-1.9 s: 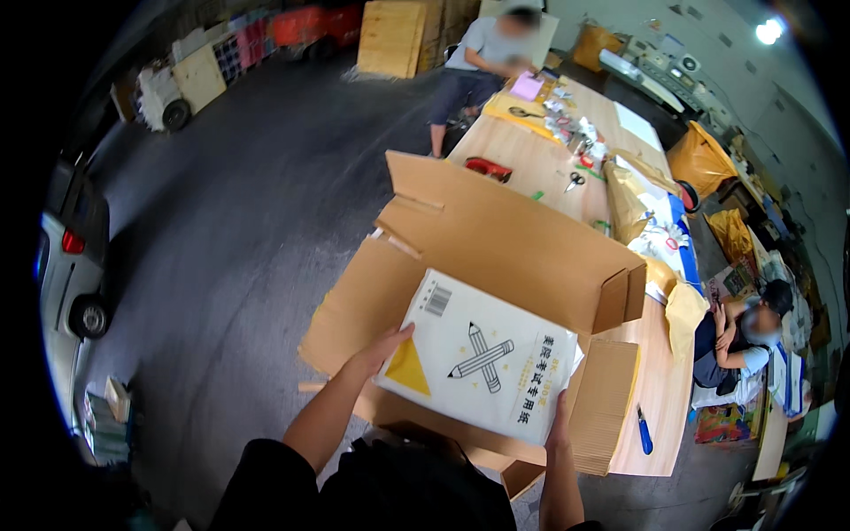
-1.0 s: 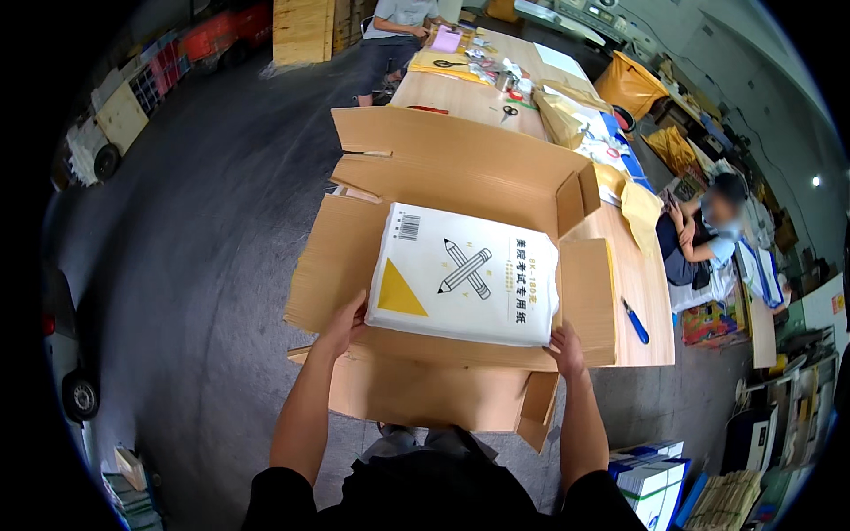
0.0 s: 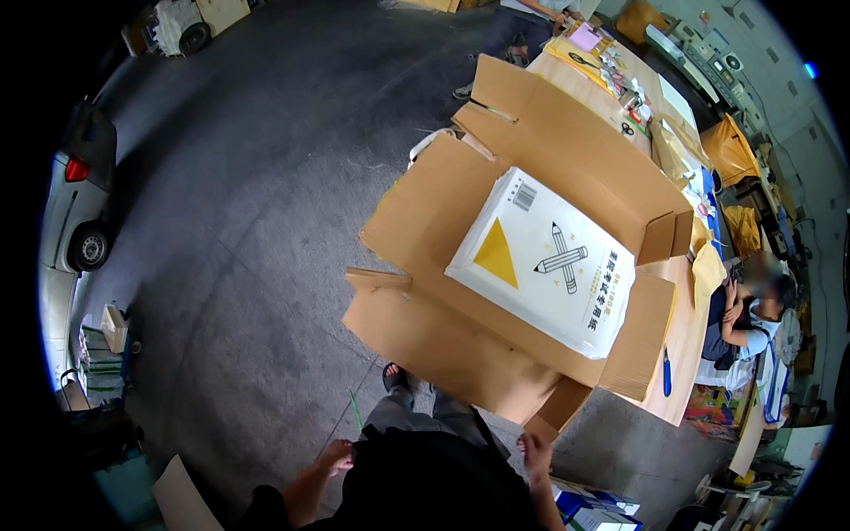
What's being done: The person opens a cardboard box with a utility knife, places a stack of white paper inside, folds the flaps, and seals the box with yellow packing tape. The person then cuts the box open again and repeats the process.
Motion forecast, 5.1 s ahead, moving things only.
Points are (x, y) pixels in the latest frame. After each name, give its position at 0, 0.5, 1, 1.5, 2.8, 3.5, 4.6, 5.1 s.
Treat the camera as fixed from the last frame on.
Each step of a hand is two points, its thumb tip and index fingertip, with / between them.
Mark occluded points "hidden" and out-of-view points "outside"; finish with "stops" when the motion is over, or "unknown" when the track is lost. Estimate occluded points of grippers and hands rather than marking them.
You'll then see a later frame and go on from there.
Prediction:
left hand: (357, 446)/(357, 446) (390, 427)/(395, 418) (391, 434)/(395, 432) (375, 390)/(377, 387) (485, 223)/(488, 238) (483, 241)/(478, 254) (468, 217)/(484, 235) (475, 219)/(485, 234)
right hand: (528, 434)/(523, 438) (524, 431)/(523, 431) (502, 442)/(504, 443) (558, 391)/(547, 392) (626, 321)/(597, 311) (614, 320)/(595, 311) stops

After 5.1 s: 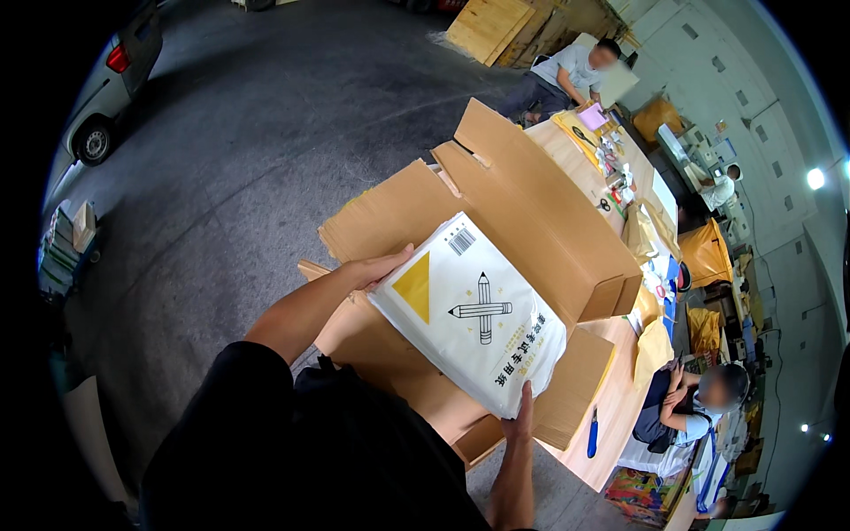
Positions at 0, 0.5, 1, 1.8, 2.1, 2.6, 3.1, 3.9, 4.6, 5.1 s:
brown cardboard box: (473, 285) (473, 285) (473, 285) (473, 285) (473, 285) (473, 285) (473, 285) (456, 311) (474, 323) (466, 317)
left hand: (415, 246)/(424, 266) (367, 306)/(378, 279) (367, 308)/(373, 283) (368, 300)/(373, 279) (361, 305)/(369, 283) (367, 304)/(374, 292) (280, 357)/(279, 347) (321, 402)/(328, 390) (333, 419)/(357, 419) (351, 426)/(372, 418)
right hand: (529, 382)/(517, 370) (497, 421)/(520, 405) (477, 405)/(493, 389) (475, 407)/(491, 412) (467, 412)/(496, 403) (476, 398)/(491, 387) (403, 439)/(400, 440) (371, 433)/(368, 429) (425, 511)/(405, 508) (520, 311)/(540, 282)

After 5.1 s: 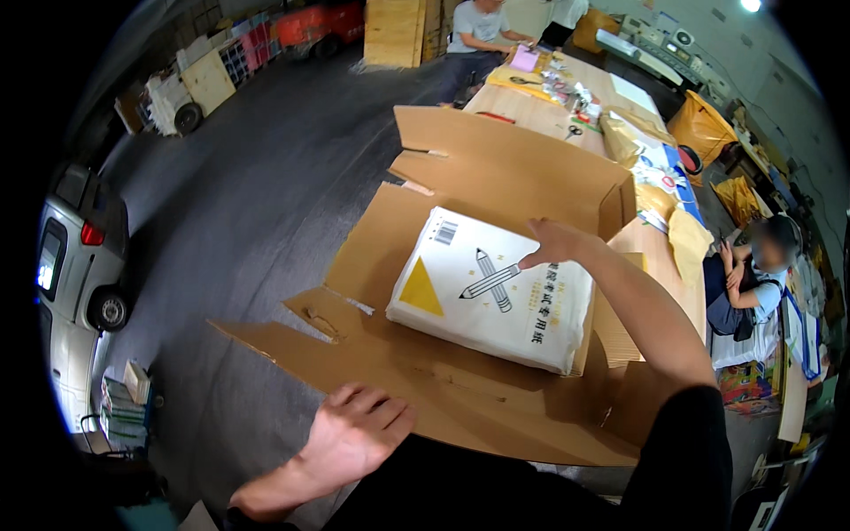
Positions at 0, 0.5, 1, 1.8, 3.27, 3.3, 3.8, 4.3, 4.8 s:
stack of white wrapped paper packs: (490, 288) (484, 305) (484, 307) (490, 276) (497, 290) stops
brown cardboard box: (481, 295) (458, 263) (486, 213) (490, 227) (540, 262) (527, 267) (474, 318) (459, 301) (456, 307)
blue utility knife: hidden hidden hidden hidden (657, 359) (653, 355) (675, 335) (547, 430) (601, 459)
left hand: (389, 427)/(402, 413) (424, 378)/(437, 350) (454, 264)/(454, 253) (485, 241)/(482, 243) (409, 386)/(413, 372) (401, 398)/(406, 386) (376, 447)/(361, 432) (396, 413)/(394, 419) (395, 408)/(398, 415)
right hand: (522, 266)/(531, 231) (509, 278)/(499, 266) (503, 282)/(498, 273) (506, 261)/(504, 266) (654, 369)/(667, 361) (652, 367)/(663, 361) (678, 349)/(667, 340) (538, 449)/(527, 441) (574, 480)/(572, 472)

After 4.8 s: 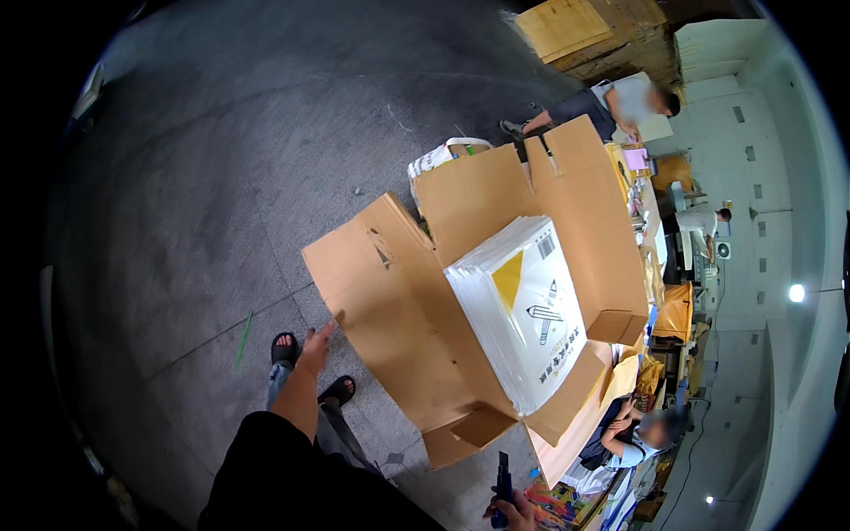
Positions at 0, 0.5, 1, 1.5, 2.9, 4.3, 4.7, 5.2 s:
brown cardboard box: (497, 299) (490, 307) (482, 323) (484, 331) (497, 336) (500, 304) stops
blue utility knife: (503, 490) (419, 396) (348, 342) (323, 337) hidden (318, 257) (303, 256) (340, 333)
long cardboard strip: hidden hidden hidden hidden (344, 401) (292, 332) (268, 322) (272, 322)
left hand: (328, 323)/(316, 327) (327, 307)/(330, 309) (291, 331)/(299, 340) (290, 331)/(293, 341) (280, 301)/(280, 302) (282, 284)/(286, 282) (281, 286)/(283, 292) (270, 282)/(274, 287)
right hand: (500, 499)/(494, 491) (420, 413)/(426, 407) (353, 358)/(368, 354) (335, 350)/(341, 354) outside (320, 268)/(332, 265) (308, 268)/(319, 265) (345, 344)/(353, 338)

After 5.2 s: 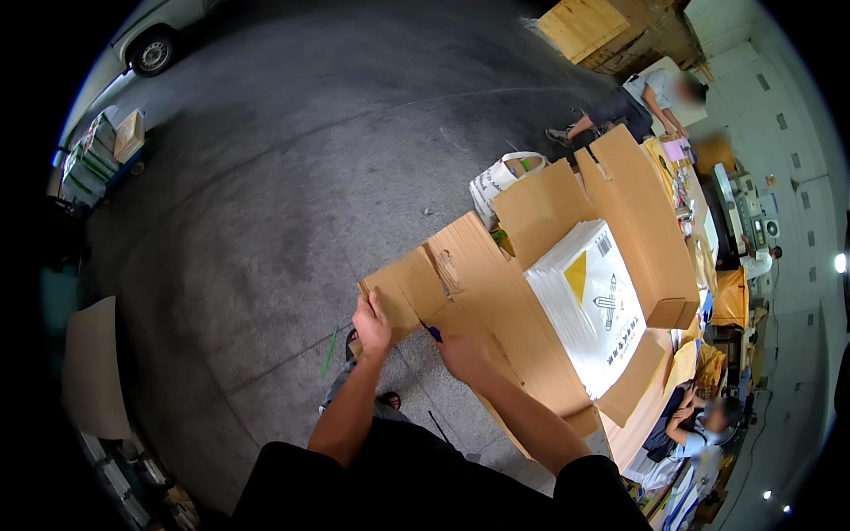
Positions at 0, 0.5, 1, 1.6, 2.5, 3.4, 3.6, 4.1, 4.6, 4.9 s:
brown cardboard box: (564, 300) (576, 289) (576, 289) (576, 289) (576, 289) (576, 289) (576, 289) (581, 292) (588, 286) (578, 274)
blue utility knife: (434, 333) (460, 401) (465, 510) (377, 521) hidden (595, 439) (605, 432) (626, 442) (697, 299) (668, 233)
long cardboard strip: (377, 325) (369, 325) (512, 506) (613, 466) (617, 395) (637, 416) stops
left hand: (371, 293)/(373, 297) (344, 303)/(342, 307) (510, 486)/(503, 489) (676, 423)/(674, 417) (584, 423)/(597, 408) (447, 397)/(444, 391) (420, 369)/(422, 374) (465, 366)/(463, 369) (570, 357)/(567, 371) (614, 342)/(616, 337)
right hand: (439, 342)/(445, 336) (451, 412)/(457, 418) (468, 505)/(465, 499) (381, 519)/(378, 509) (504, 529)/(496, 520) (595, 438)/(589, 442) (608, 421)/(600, 427) (624, 432)/(618, 437) (688, 309)/(690, 310) (668, 247)/(676, 242)

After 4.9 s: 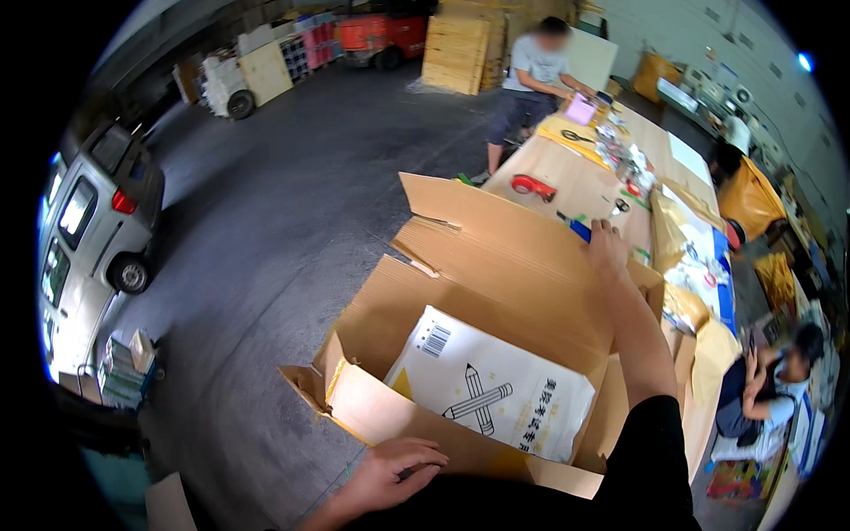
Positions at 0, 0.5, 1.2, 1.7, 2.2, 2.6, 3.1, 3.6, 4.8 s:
brown cardboard box: (485, 352) (518, 331) (532, 328) (522, 324) (521, 333) (519, 335) (516, 333) (516, 336) (523, 340)
blue utility knife: (579, 228) (636, 216) (660, 377) (424, 285) (419, 263) (416, 257) (415, 254) (417, 260) (582, 334)
left hand: (434, 468)/(440, 460) (446, 241)/(453, 197) (473, 184)/(440, 161) (482, 175)/(447, 157) (483, 172)/(447, 157) (467, 181)/(429, 166) (474, 173)/(436, 158) (466, 176)/(428, 160) (465, 177)/(427, 162)
right hand: (590, 245)/(598, 230) (636, 240)/(647, 233) (620, 362)/(632, 363) (422, 312)/(440, 292) (420, 286)/(439, 279) (415, 283)/(434, 274) (417, 283)/(437, 263) (417, 289)/(442, 266) (576, 360)/(604, 338)

